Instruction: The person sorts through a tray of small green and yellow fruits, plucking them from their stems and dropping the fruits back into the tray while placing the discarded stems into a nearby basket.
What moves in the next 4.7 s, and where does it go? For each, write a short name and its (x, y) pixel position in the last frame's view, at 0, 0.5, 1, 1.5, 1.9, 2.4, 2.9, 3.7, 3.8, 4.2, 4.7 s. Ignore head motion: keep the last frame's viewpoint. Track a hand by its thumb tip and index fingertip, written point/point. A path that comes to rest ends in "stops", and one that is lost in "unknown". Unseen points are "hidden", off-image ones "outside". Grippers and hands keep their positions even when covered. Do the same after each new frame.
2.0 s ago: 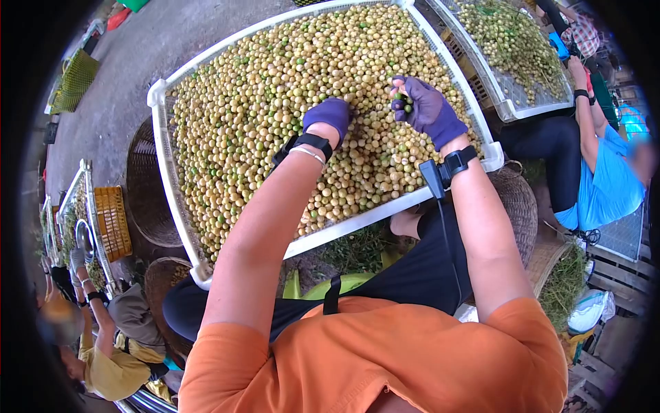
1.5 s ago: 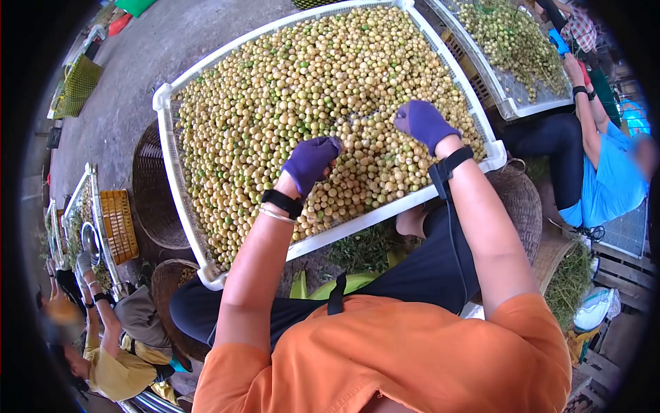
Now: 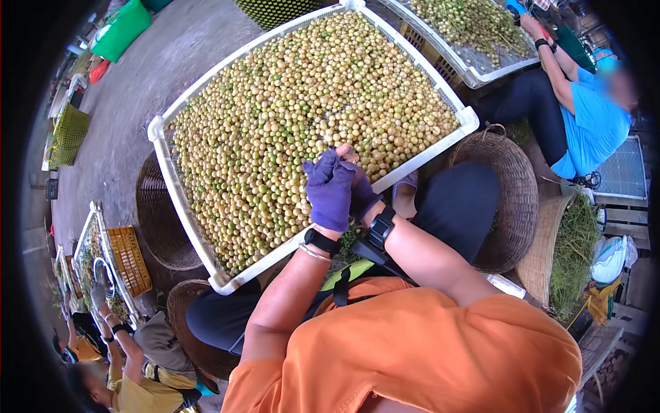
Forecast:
left hand: (349, 163)/(341, 147) (319, 144)/(321, 132) (371, 120)/(364, 120) (373, 116)/(368, 121) (431, 196)/(441, 195) (384, 163)/(393, 166) (285, 217)/(281, 204) (301, 210)/(297, 194) (302, 202)/(298, 186) (309, 177)/(307, 178) (296, 172)/(296, 169)
right hand: (323, 179)/(321, 166) (336, 153)/(328, 158) (532, 178)/(528, 177) (528, 157)/(523, 143) (438, 215)/(443, 198) (514, 295)/(514, 300) (473, 167)/(466, 157) (370, 148)/(370, 137) (362, 138)/(360, 127) (359, 145)/(359, 139) (356, 154)/(356, 151)

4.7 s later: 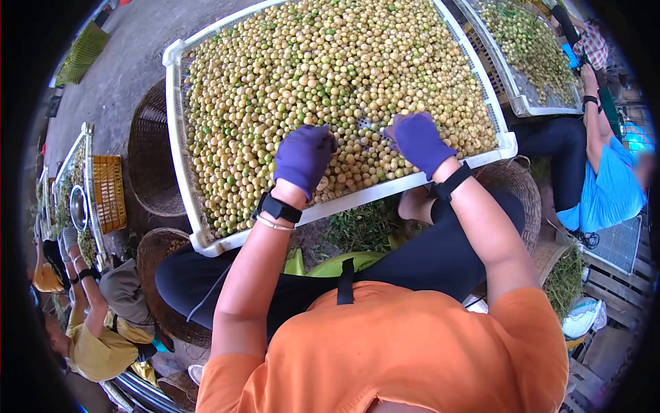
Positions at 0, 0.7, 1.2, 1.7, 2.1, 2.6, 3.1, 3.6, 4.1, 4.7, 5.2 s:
small yellow fruit: hidden (396, 131) (475, 160) hidden hidden hidden hidden hidden hidden hidden hidden
left hand: (328, 140)/(328, 136) (289, 148)/(300, 144) (298, 149)/(306, 149) (378, 159)/(371, 160) (366, 156)/(358, 154) (329, 151)/(325, 156) (362, 132)/(352, 129) (335, 122)/(336, 125) (289, 167)/(293, 162) (336, 180)/(330, 177) (275, 163)/(284, 167)
right hand: (395, 140)/(396, 138) (402, 138)/(394, 136) (486, 156)/(473, 149) (494, 330)/(491, 333) (553, 256)/(549, 251) (379, 118)/(380, 119) (383, 118)/(384, 120) (369, 116)/(375, 115) (348, 158)/(346, 154) (367, 132)/(372, 127) (365, 162)/(360, 164)

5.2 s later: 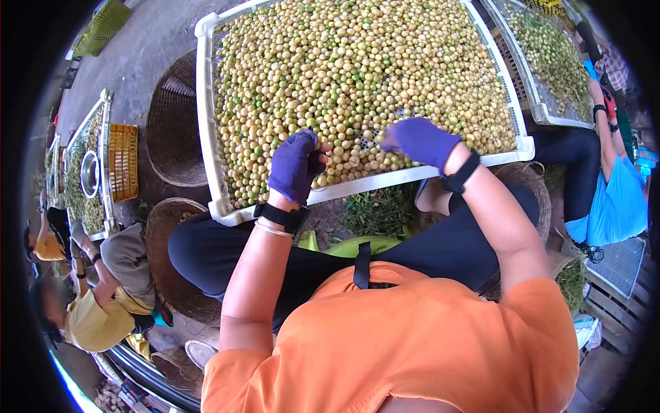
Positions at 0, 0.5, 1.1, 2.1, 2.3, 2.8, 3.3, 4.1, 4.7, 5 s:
left hand: (310, 135)/(318, 140) (329, 134)/(329, 125) (326, 157)/(324, 154) (361, 139)/(352, 138) (332, 124)/(334, 133) (306, 133)/(311, 133) (314, 175)/(309, 165) (320, 173)/(322, 163) (324, 173)/(320, 171) (310, 167)/(314, 158)
right hand: (394, 146)/(389, 147) (357, 130)/(356, 130) (347, 145)/(348, 138) (365, 117)/(365, 106) (367, 116)/(369, 109) (373, 144)/(369, 141) (342, 122)/(349, 122) (349, 120)/(347, 117) (349, 114)/(350, 108) (359, 97)/(356, 93)

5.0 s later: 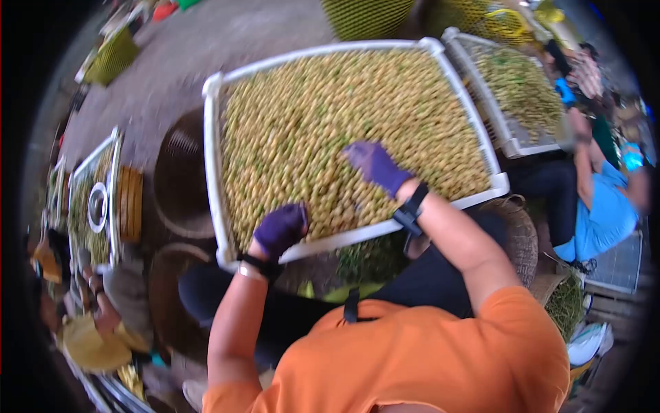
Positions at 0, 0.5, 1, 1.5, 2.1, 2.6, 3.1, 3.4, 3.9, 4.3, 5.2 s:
bunch of small fruits with stems: hidden hidden (365, 153) hidden hidden (366, 156) hidden hidden hidden (370, 157) (383, 142)
left hand: (305, 222)/(308, 214) (329, 201)/(323, 201) (329, 204)/(324, 202) (323, 193)/(320, 192) (319, 183)/(318, 186) (319, 175)/(316, 176) (312, 160)/(312, 165) (322, 168)/(317, 168) (323, 165)/(321, 167) (310, 141)/(317, 149) (330, 170)/(326, 171)
right hand: (345, 161)/(342, 157) (341, 181)/(339, 179) (362, 143)/(353, 149) (354, 176)/(354, 173) (349, 179)/(353, 174) (363, 151)/(359, 154) (366, 167)/(363, 167) (364, 169)/(362, 167) (367, 172)/(364, 172) (366, 153)/(366, 156) (380, 131)/(373, 134)

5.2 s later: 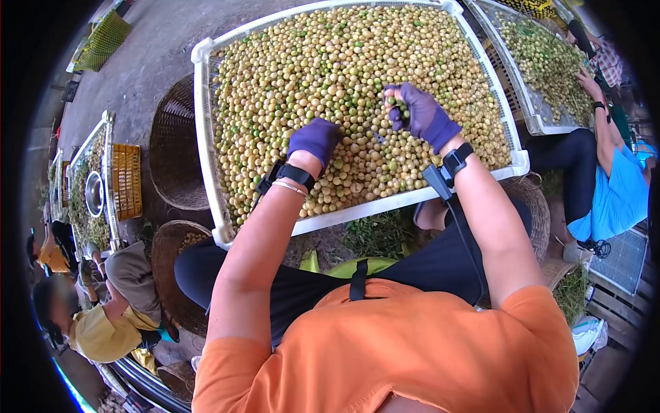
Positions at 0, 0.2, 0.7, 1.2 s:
bunch of small fruits with stems: (397, 106) (380, 106) hidden hidden
left hand: (335, 136)/(330, 136) (333, 137)/(330, 138) (327, 118)/(331, 124) (347, 132)/(341, 134)
right hand: (393, 93)/(385, 97) (375, 98)/(372, 101) (369, 120)/(374, 116) (358, 115)/(361, 111)

